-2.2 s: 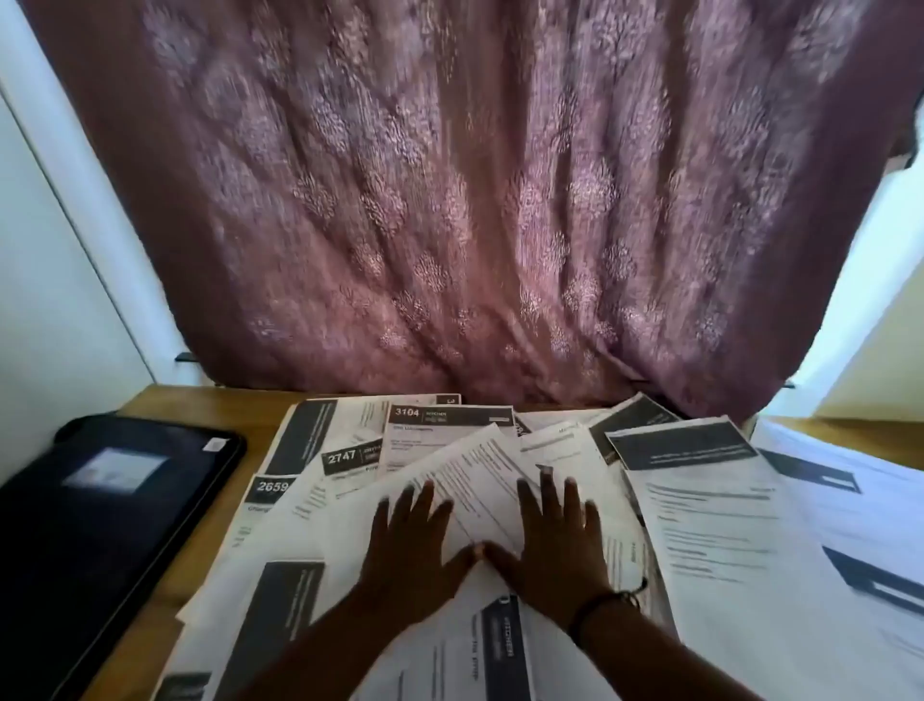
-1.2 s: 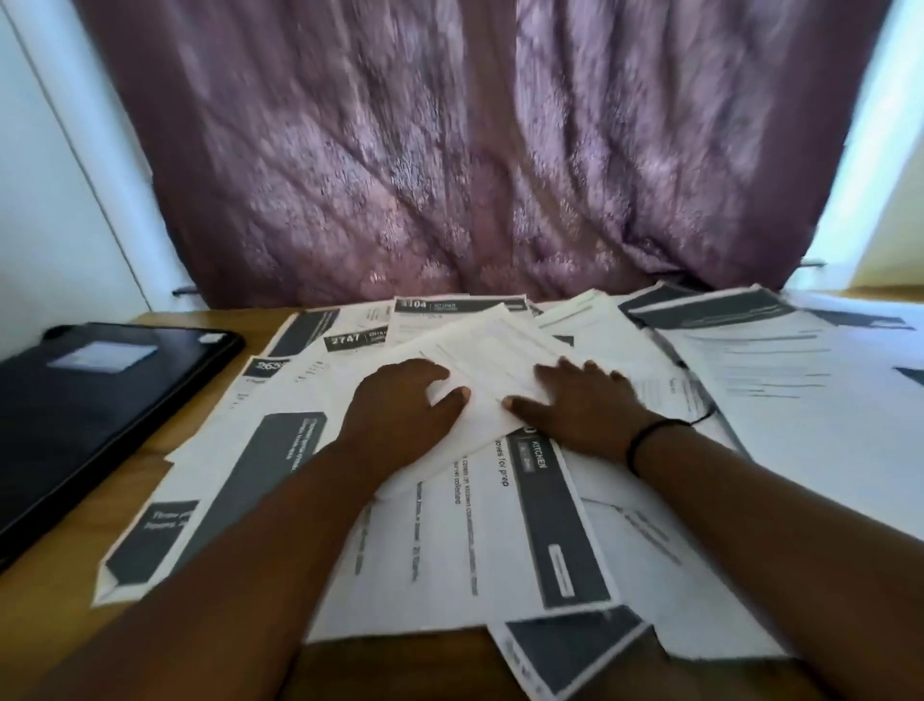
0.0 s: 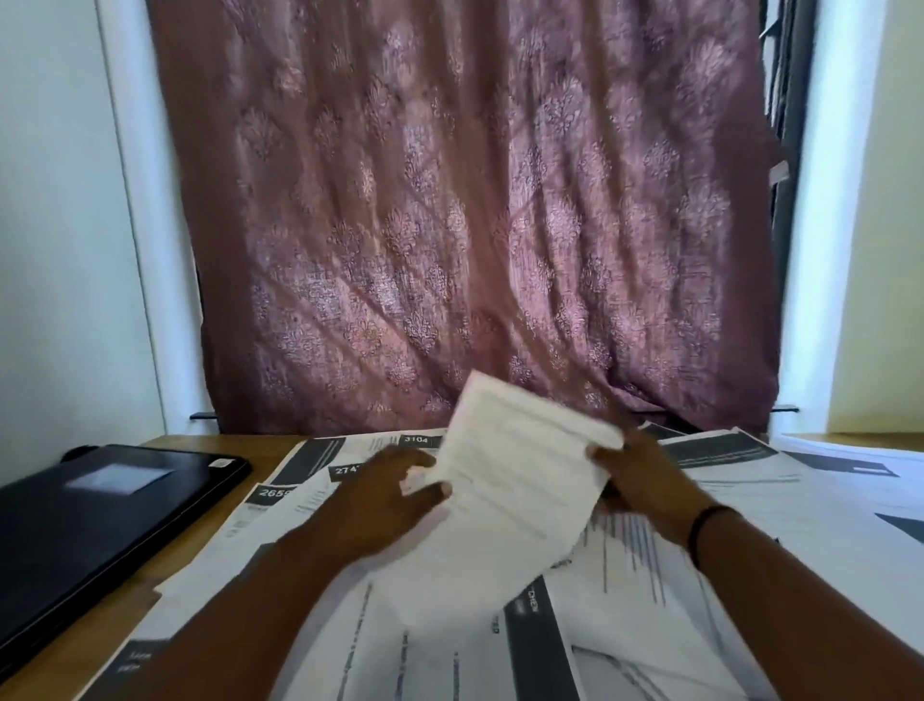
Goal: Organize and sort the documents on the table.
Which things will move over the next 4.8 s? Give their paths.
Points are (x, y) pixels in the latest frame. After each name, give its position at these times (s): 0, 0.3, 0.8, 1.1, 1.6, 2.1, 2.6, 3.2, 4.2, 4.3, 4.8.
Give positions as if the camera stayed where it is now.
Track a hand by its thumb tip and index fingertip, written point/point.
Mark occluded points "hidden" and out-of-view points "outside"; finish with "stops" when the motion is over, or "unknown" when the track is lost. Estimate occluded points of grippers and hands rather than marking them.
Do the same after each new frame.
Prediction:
white text sheet: (494, 499) (517, 506) (469, 567) (466, 588) (464, 583) (470, 585) (472, 589) (418, 644) hidden hidden hidden
white text sheet: outside outside outside outside outside outside (769, 462) (548, 581) (476, 601) stops
white text sheet: (621, 571) (621, 571) (621, 571) (621, 571) (621, 571) (621, 571) (621, 571) (621, 571) (651, 584) (652, 585) (689, 397)
left hand: (448, 482)/(437, 455) (432, 432)/(388, 409) (425, 511)/(436, 487) (427, 535)/(437, 516) (427, 524)/(436, 505) (433, 525)/(441, 493) (439, 521)/(411, 458) (442, 528)/(450, 507) (415, 506)/(399, 466) (416, 509)/(399, 465) (413, 521)/(399, 473)
right hand: (587, 454)/(580, 453) (630, 425)/(614, 418) (672, 474)/(672, 475) (611, 537)/(649, 536) (708, 492)/(725, 472) (743, 501)/(760, 483) (759, 447)/(761, 445) (556, 483)/(578, 494) (646, 540)/(699, 503) (649, 541)/(699, 534) (822, 379)/(817, 397)

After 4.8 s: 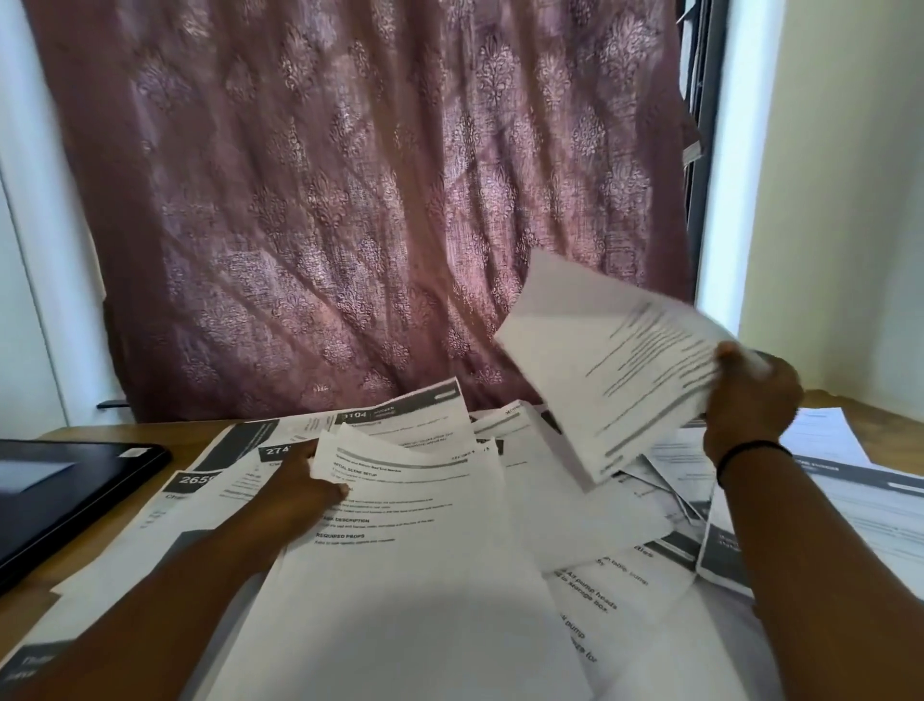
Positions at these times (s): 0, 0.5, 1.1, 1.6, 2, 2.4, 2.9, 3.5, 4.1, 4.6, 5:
white text sheet: (411, 564) (419, 635) hidden hidden hidden hidden hidden hidden hidden hidden hidden
white text sheet: (614, 361) (479, 480) (424, 564) (415, 520) (445, 517) (424, 544) (408, 499) (418, 540) (408, 540) (253, 600) hidden
white text sheet: (570, 499) hidden hidden hidden hidden hidden hidden (562, 485) (616, 311) (450, 530) (421, 491)
left hand: (348, 494)/(333, 448) (341, 453)/(358, 465) (377, 509)/(390, 478) (348, 493)/(351, 441) (353, 474)/(358, 449) (357, 468)/(328, 441) (342, 424)/(359, 420) (369, 493)/(370, 465) (375, 499)/(374, 481) (328, 410)/(377, 444) (342, 439)/(351, 421)
right hand: (724, 340)/(720, 356) (576, 374)/(571, 399) (523, 391)/(504, 444) (505, 477)/(507, 482) (501, 454)/(527, 472) (470, 481)/(485, 467) (472, 424)/(465, 435) (555, 492)/(591, 471) (662, 366)/(661, 379) (497, 514)/(518, 523) (485, 440)/(475, 463)

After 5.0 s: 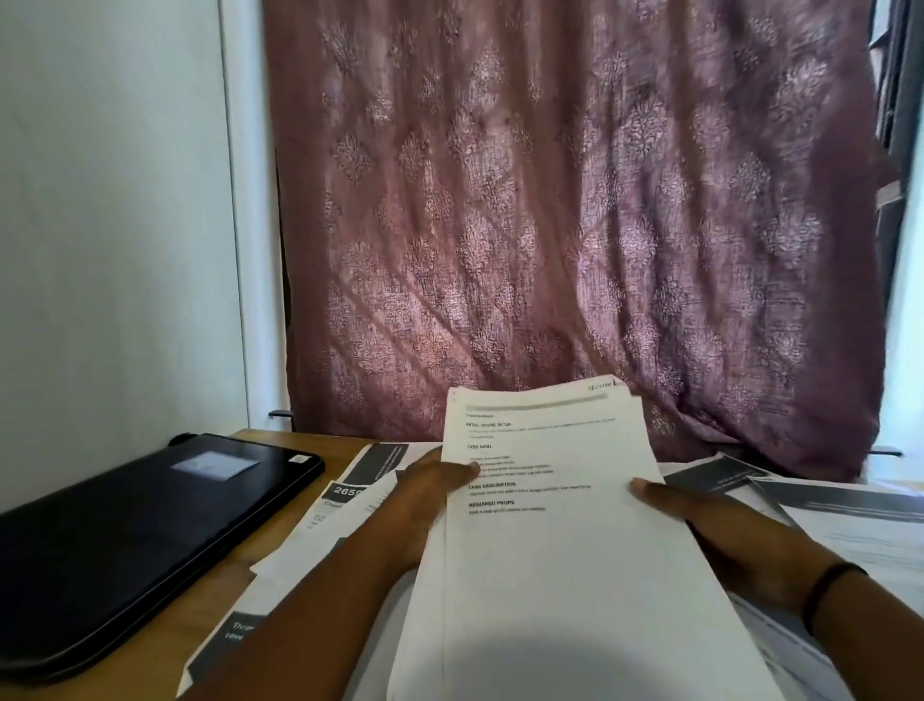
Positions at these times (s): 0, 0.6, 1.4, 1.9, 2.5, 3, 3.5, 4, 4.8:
white text sheet: (563, 542) (584, 561) (597, 571) (703, 617) hidden hidden hidden hidden hidden
white text sheet: (325, 535) (365, 517) (460, 406) (549, 534) (558, 533) (248, 487) outside (106, 691) outside
dark-banded sheet 3104: (540, 482) (540, 482) (540, 482) (540, 482) (540, 482) (540, 482) (540, 482) (540, 482) (527, 500)
left hand: (480, 475)/(487, 458) (378, 517)/(348, 485) (394, 416)/(394, 425) (472, 484)/(465, 474) (489, 491)/(495, 474) (197, 475)/(219, 458) outside (73, 639)/(110, 601) (277, 561)/(265, 497)
right hand: (628, 499)/(613, 521) (633, 524)/(626, 520) (632, 510)/(631, 511) (643, 507)/(630, 509) (621, 475)/(599, 477) (626, 465)/(619, 494) outside/(284, 648) (367, 642)/(361, 634) (591, 551)/(626, 567)

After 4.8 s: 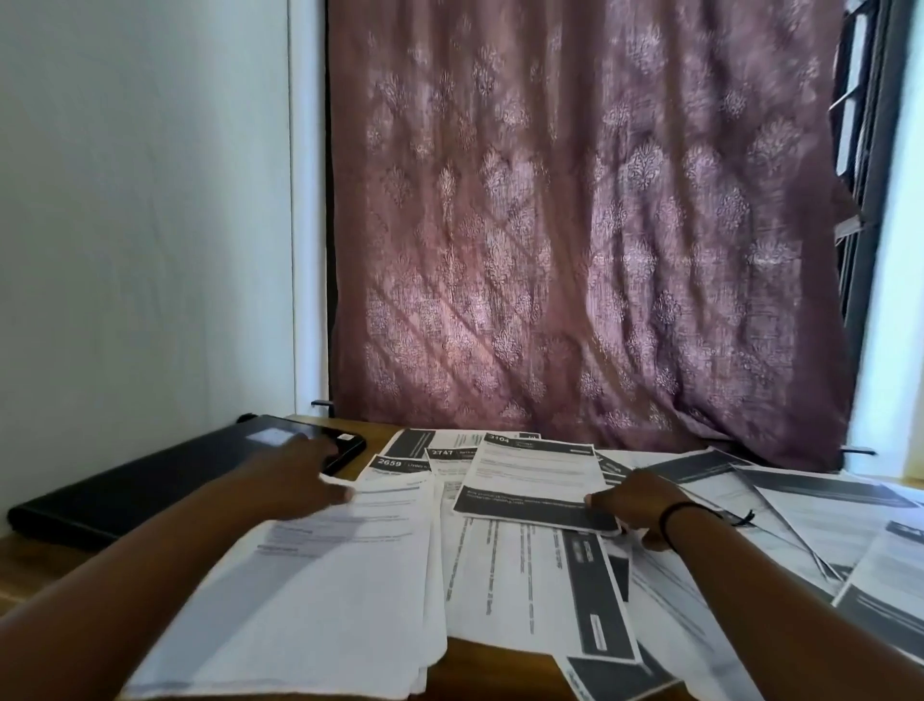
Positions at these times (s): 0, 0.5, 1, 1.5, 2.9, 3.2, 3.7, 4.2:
white text sheet: (310, 578) (312, 518) stops
dark-banded sheet 3104: (537, 481) (536, 478) (522, 443) (508, 482) outside outside outside outside
dark-banded sheet 3414: (888, 585) (888, 585) (888, 585) (888, 585) outside outside outside outside
left hand: (354, 491)/(339, 449) (485, 478)/(473, 487) (476, 440)/(482, 440) (475, 478)/(483, 457) outside/(858, 563) (906, 609)/(871, 565) (858, 471)/(850, 460) outside
right hand: (588, 499)/(615, 509) (602, 501)/(612, 504) (598, 458)/(595, 480) (591, 449)/(590, 477) outside outside outside outside

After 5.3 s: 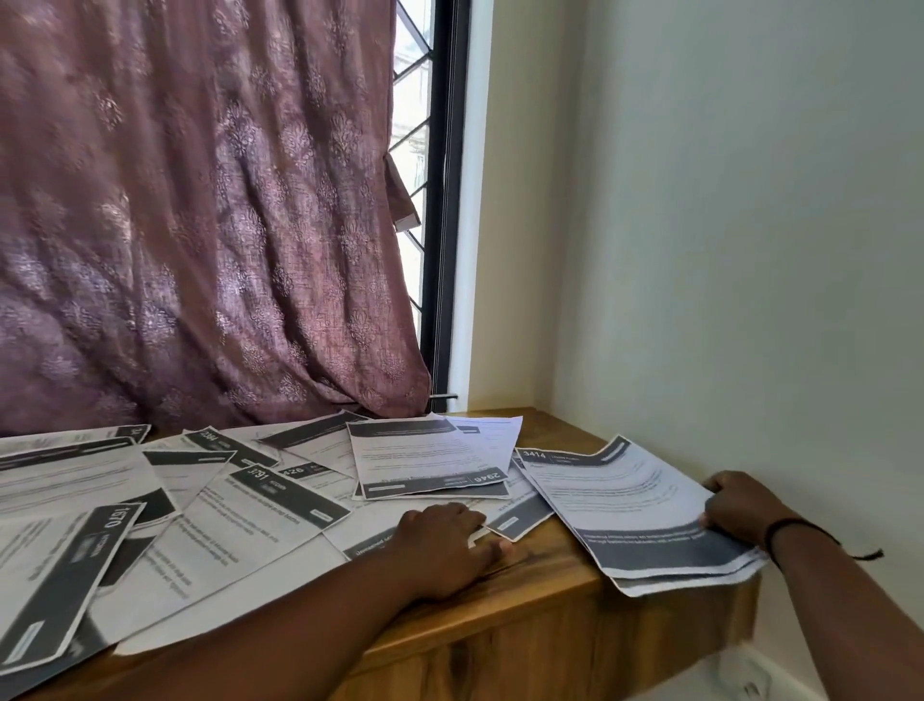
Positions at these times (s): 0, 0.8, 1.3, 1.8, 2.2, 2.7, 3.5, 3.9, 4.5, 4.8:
dark-banded sheet 3414: (635, 513) (379, 474) (379, 474) (379, 474) (379, 474) (379, 474) (379, 474) hidden hidden hidden
dark-banded sheet 3791: (224, 542) (224, 542) (238, 543) (302, 445) (459, 340) (575, 435) (590, 491) stops
dark-banded sheet 2946: (440, 486) (440, 486) (440, 486) (440, 486) (440, 486) (440, 486) (440, 486) (416, 468) (250, 336) (284, 382)
left hand: (505, 539)/(485, 512) (406, 499)/(400, 483) (87, 536)/(89, 522) (210, 406)/(191, 376) (384, 360)/(385, 358) (499, 452)/(504, 452) (371, 427)/(377, 430) (312, 470)/(319, 470) (256, 416)/(313, 449) (238, 355)/(316, 407)
right hand: (711, 529)/(703, 516) (405, 471)/(420, 469) (283, 514)/(323, 507) (378, 326)/(378, 328) (501, 241)/(522, 284) (665, 481)/(681, 489) (390, 490)/(417, 468) (352, 479)/(377, 480) (400, 344)/(377, 333) (404, 403)/(393, 397)

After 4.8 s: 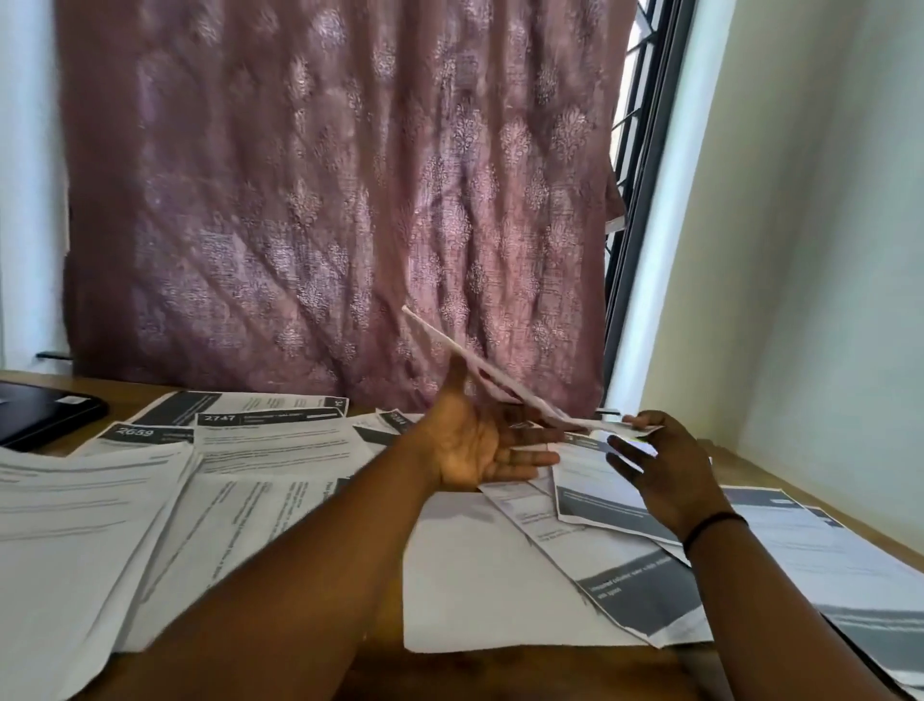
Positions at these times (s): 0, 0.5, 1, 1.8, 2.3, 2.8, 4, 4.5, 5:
dark-banded sheet 2946: (513, 390) (393, 344) (355, 523) (366, 529) (346, 528) (277, 375) (308, 512) (314, 507) (243, 501)
dark-banded sheet 1623: (614, 491) (614, 491) (614, 491) (625, 488) (431, 454) (525, 479) (540, 483) (540, 483) hidden
dark-banded sheet 2384: (420, 438) (420, 438) (420, 438) (420, 438) (420, 438) (420, 438) (403, 430) (410, 345) (424, 452)
left hand: (482, 360)/(552, 424) (273, 344)/(347, 421) (327, 367)/(355, 415) (332, 484)/(345, 474) (311, 474)/(326, 435) (196, 371)/(200, 327) (255, 466)/(281, 461) (257, 467)/(285, 459) (279, 436)/(286, 439)
right hand: (632, 432)/(639, 427) (524, 397)/(541, 403) (471, 442)/(479, 434) (546, 477)/(541, 471) (384, 511)/(400, 511) (470, 494)/(482, 488) (432, 446)/(444, 450) (475, 297)/(468, 299) (470, 335)/(466, 343)

